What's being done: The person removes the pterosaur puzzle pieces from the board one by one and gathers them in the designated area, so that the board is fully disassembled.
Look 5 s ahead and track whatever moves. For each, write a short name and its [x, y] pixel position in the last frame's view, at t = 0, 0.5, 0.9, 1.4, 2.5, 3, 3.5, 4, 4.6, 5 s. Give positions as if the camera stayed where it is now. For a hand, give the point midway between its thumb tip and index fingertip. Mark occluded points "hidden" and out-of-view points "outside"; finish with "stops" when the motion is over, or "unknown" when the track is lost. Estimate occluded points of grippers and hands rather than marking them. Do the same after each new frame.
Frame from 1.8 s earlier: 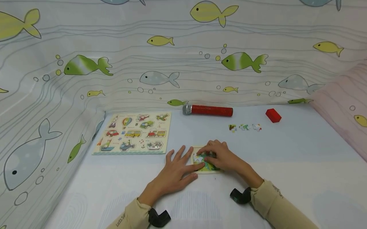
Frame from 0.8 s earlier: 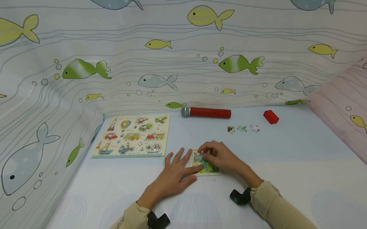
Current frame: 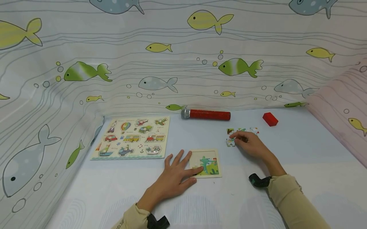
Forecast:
right hand: [230, 140] [230, 142] [230, 143] [231, 142] [203, 158] stops

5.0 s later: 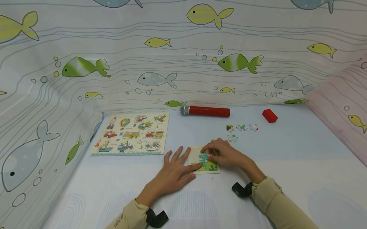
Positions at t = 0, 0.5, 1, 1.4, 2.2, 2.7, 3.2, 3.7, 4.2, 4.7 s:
teal pterosaur body jigsaw piece: [204, 158] [204, 158] [204, 158] [204, 158] [213, 150] [239, 141] [245, 138] [244, 138] [244, 137] hidden
right hand: [202, 157] [201, 156] [202, 156] [202, 156] [211, 145] [237, 136] [243, 134] [241, 140] [240, 138] [231, 137]

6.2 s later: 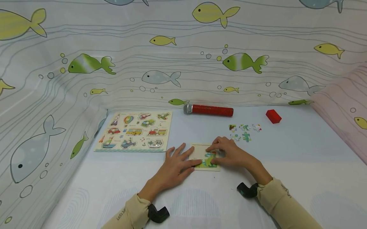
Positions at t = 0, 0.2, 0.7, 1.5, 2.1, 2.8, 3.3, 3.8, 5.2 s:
jigsaw piece with red and green markings: [212, 156] [211, 156] [211, 156] [211, 155] [212, 153] [253, 136] [258, 137] [258, 137] hidden
left hand: [194, 166] [198, 169] [204, 174] unknown
right hand: [206, 158] [206, 158] [205, 158] [206, 157] [209, 153] [245, 137] [256, 139] [255, 138] [231, 137]

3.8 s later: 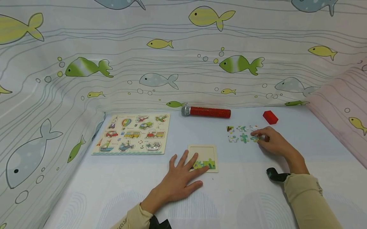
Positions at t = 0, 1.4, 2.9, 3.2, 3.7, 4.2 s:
right hand: [253, 139] [229, 138] [204, 164] [204, 163] [194, 160] [192, 162]

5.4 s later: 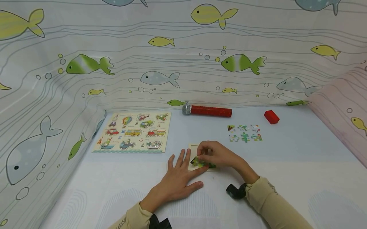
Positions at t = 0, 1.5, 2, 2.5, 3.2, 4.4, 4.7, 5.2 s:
yellow-green jigsaw piece with dark corner: [196, 162] [233, 149] [233, 149] [235, 149] hidden [235, 149] stops
right hand: [195, 159] [230, 145] [228, 152] [230, 152] [211, 158] [204, 166] stops

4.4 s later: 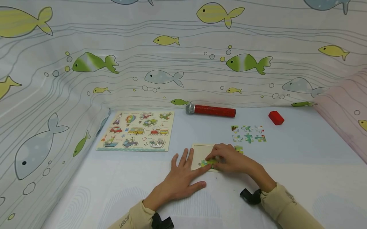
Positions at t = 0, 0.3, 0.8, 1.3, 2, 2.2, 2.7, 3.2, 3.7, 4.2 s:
green and teal jigsaw piece: [206, 163] [206, 163] [207, 164] [207, 164] [206, 165] [206, 165] [216, 159] [245, 151] [252, 151] [251, 150]
right hand: [207, 166] [207, 166] [207, 166] [207, 165] [205, 165] [205, 165] [217, 157] [243, 149] [251, 149] [250, 149]

